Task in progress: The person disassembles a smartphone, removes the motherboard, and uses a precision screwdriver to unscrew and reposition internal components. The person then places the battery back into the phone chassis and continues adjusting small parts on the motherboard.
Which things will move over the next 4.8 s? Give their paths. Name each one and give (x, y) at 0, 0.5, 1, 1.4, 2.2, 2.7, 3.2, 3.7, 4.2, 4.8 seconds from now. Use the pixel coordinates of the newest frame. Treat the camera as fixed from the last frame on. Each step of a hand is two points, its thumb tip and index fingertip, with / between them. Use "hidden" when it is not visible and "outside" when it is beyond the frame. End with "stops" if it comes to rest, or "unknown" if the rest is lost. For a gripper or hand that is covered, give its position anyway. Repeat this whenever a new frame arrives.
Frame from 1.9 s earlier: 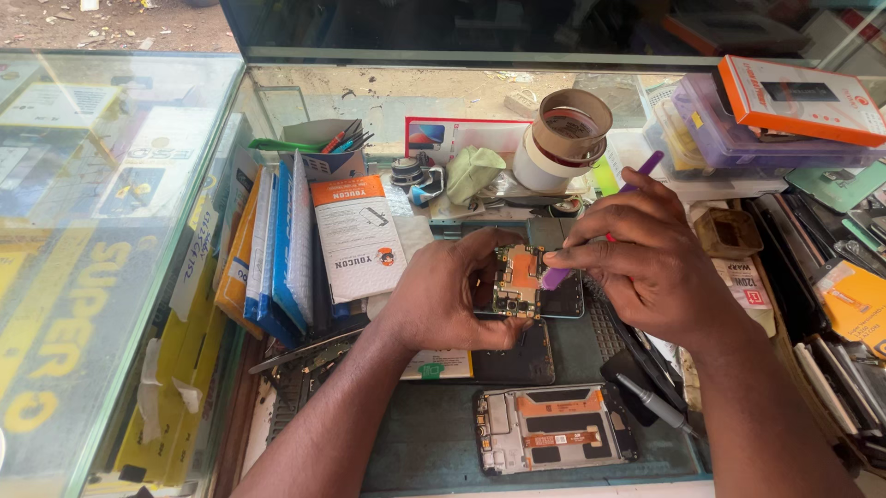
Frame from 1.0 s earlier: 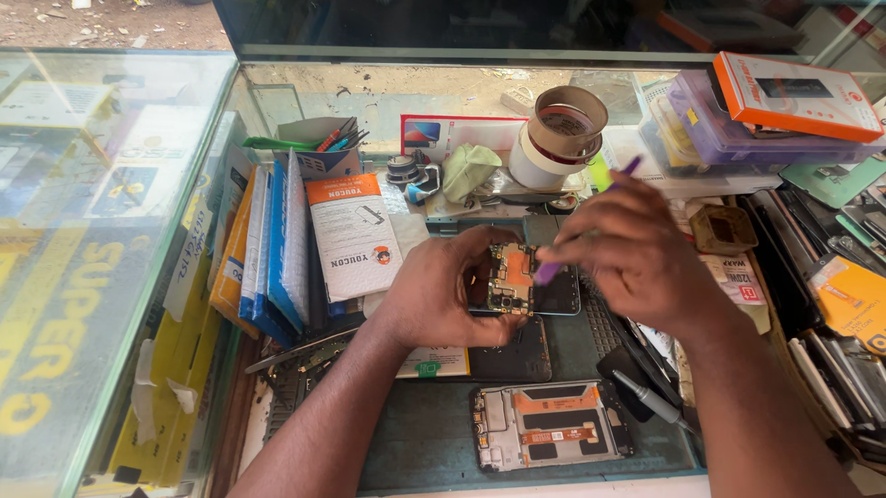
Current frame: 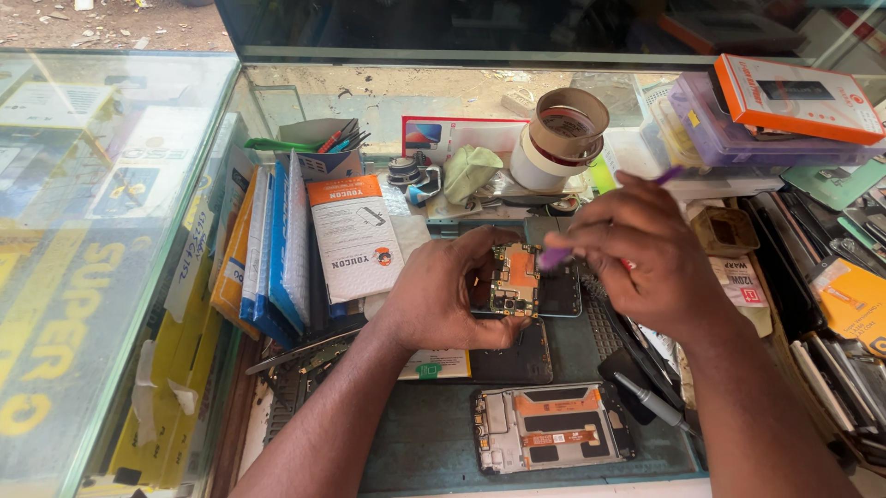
purple cleaning brush: (611, 216) (614, 221) (613, 226) (606, 243) (604, 240) (612, 238) (583, 263) (610, 245) (587, 260) (601, 255)
phone motherboard with copper shield: (515, 279) (517, 283) (519, 284) (525, 291) (524, 298) stops
left hand: (516, 329)/(514, 241) (518, 331)/(514, 244) (518, 330)/(515, 244) (520, 338)/(516, 258) (520, 343)/(520, 264) (518, 343)/(514, 272) (514, 342)/(515, 266) (515, 342)/(514, 269) stops
right hand: (581, 252)/(555, 243) (582, 253)/(549, 238) (576, 252)/(551, 233) (564, 267)/(550, 251) (561, 275)/(542, 267) (561, 273)/(548, 262) (543, 310)/(538, 299) (551, 288)/(549, 284) (540, 304)/(531, 299) (545, 300)/(537, 294)

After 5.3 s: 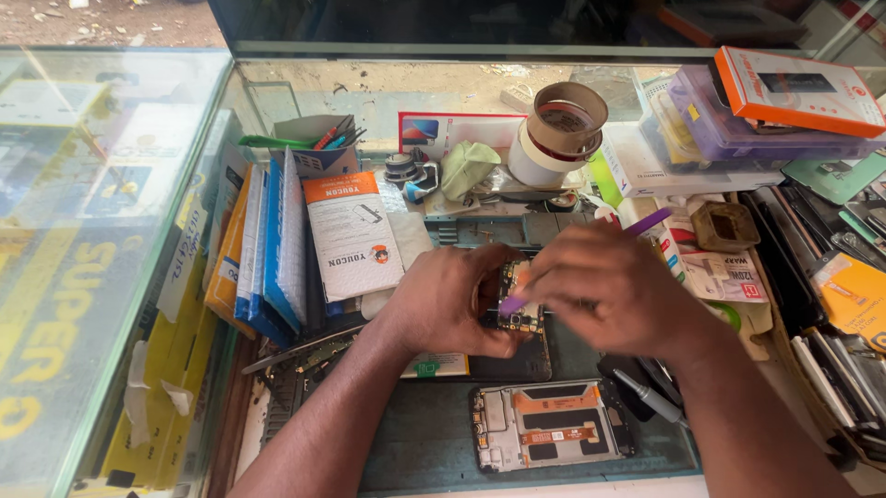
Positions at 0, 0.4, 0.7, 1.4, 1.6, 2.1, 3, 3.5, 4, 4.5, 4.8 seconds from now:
purple cleaning brush: (586, 260) (611, 244) (606, 247) (613, 239) (584, 257) (613, 241) (618, 243) (664, 278) hidden hidden hidden
phone motherboard with copper shield: (521, 296) (522, 297) (522, 298) (520, 294) (519, 297) (522, 296) (521, 291) (522, 282) (522, 267) (519, 275) (527, 263)
left hand: (515, 343)/(507, 279) (516, 346)/(509, 274) (517, 345)/(511, 272) (517, 341)/(511, 267) (515, 342)/(509, 274) (517, 341)/(513, 267) (517, 337)/(516, 259) (526, 329)/(504, 251) (525, 315)/(511, 226) (522, 323)/(510, 227) (513, 310)/(498, 206)
right hand: (542, 309)/(530, 301) (550, 289)/(548, 285) (547, 292)/(543, 288) (558, 280)/(552, 272) (539, 302)/(534, 297) (555, 277)/(550, 271) (556, 272)/(545, 264) (621, 248)/(612, 213) (557, 254)/(546, 225) (531, 272)/(516, 224) (536, 262)/(530, 209)

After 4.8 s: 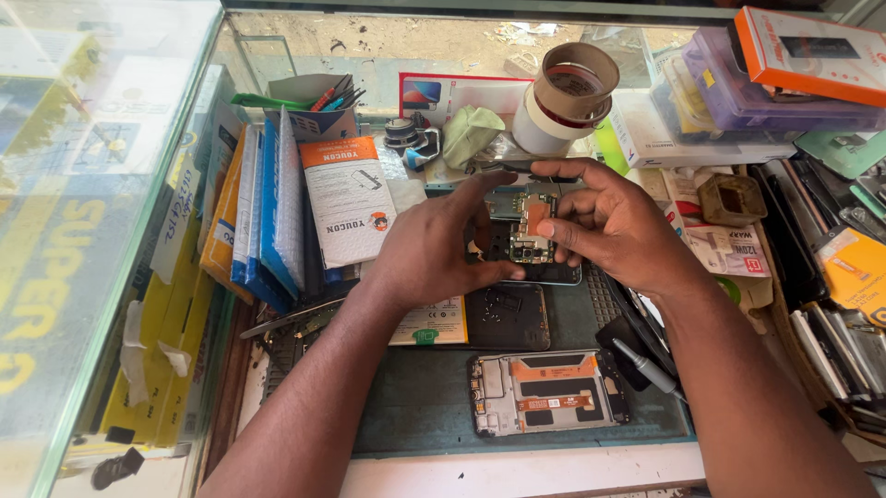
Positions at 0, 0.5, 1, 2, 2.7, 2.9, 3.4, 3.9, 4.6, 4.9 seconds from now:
phone motherboard with copper shield: (533, 228) (530, 230) (454, 200) (461, 412) (461, 417) (462, 418) (461, 420) (461, 419) (467, 405) (470, 401)
left hand: (517, 276)/(505, 168) (509, 276)/(514, 184) (459, 248)/(440, 162) (461, 471)/(430, 362) (461, 476)/(432, 369) (463, 477)/(433, 368) (461, 478)/(432, 370) (462, 478)/(433, 370) (466, 462)/(442, 358) (469, 459)/(442, 356)
right hand: (542, 228)/(537, 173) (538, 231)/(533, 171) (504, 287)/(512, 280) (489, 365)/(491, 349) (493, 365)/(495, 349) (497, 367)/(503, 355) (493, 372)/(503, 354) (494, 367)/(501, 351) (493, 354)/(500, 344) (491, 347)/(487, 335)

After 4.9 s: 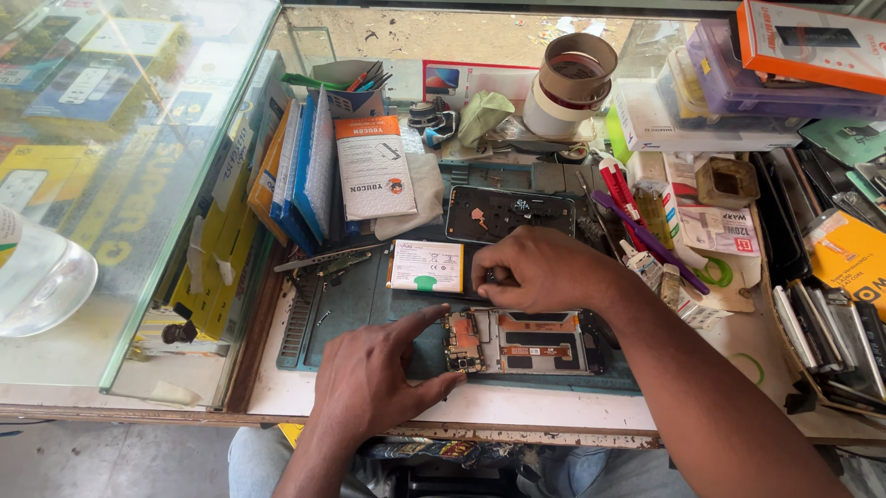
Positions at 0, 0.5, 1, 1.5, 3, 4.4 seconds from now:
left hand: (457, 384)/(444, 303) (463, 380)/(452, 300) (467, 378)/(463, 295) (466, 381)/(463, 295) (471, 389)/(457, 297) (466, 362)/(459, 314)

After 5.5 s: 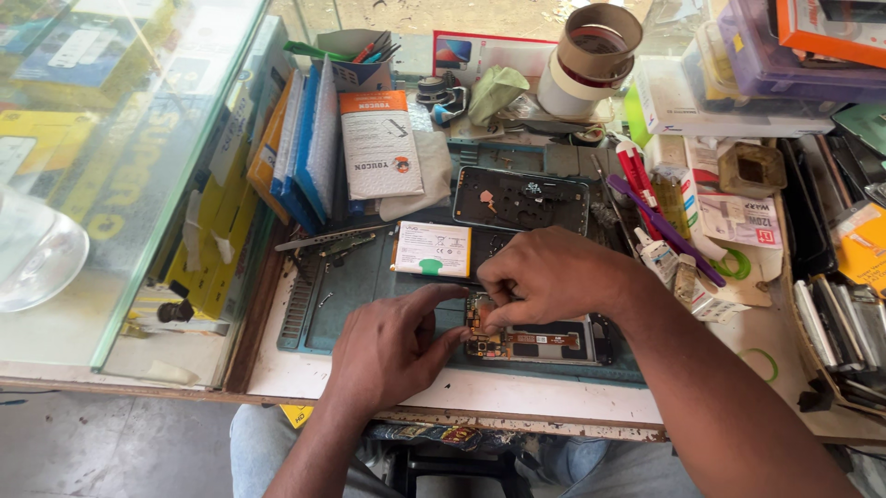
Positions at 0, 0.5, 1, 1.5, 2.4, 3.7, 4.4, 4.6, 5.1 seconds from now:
left hand: (461, 337)/(460, 291) (461, 347)/(456, 287) (453, 331)/(443, 320) (459, 350)/(464, 329) (482, 375)/(468, 336) (483, 378)/(472, 335) (478, 380)/(474, 336) (476, 378)/(469, 336) (479, 368)/(461, 324)
right hand: (494, 328)/(517, 303) (491, 322)/(523, 297) (481, 322)/(514, 299) (484, 317)/(520, 296) (494, 279)/(506, 267) (481, 296)/(489, 284) (483, 293)/(480, 286) (485, 290)/(489, 279) (523, 322)/(516, 304)

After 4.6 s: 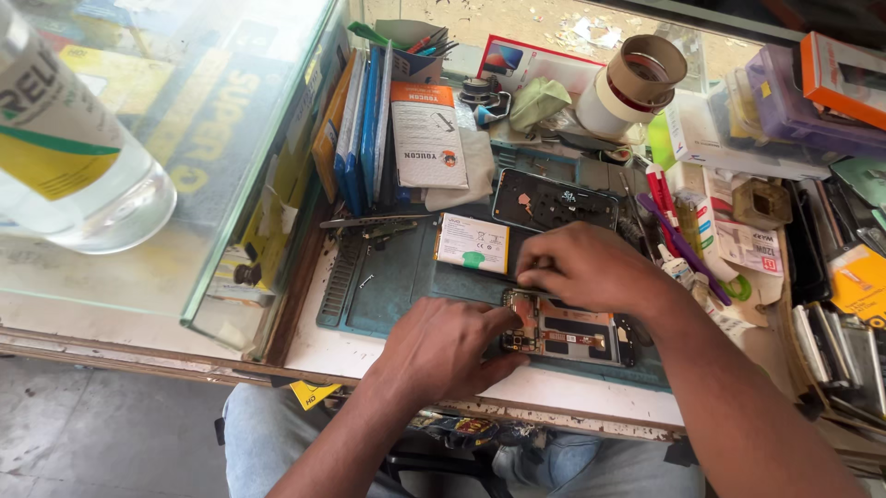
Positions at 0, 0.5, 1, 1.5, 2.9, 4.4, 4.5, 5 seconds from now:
left hand: (519, 365)/(510, 326) (521, 356)/(501, 314) (521, 354)/(517, 310) (520, 353)/(514, 313) (520, 348)/(512, 314) (447, 285)/(481, 202) (442, 282)/(475, 204) (444, 281)/(465, 208)
right hand: (526, 284)/(528, 274) (561, 317)/(555, 300) (561, 324)/(547, 308) (555, 315)/(542, 301) (571, 347)/(547, 334) (606, 328)/(607, 315) stops

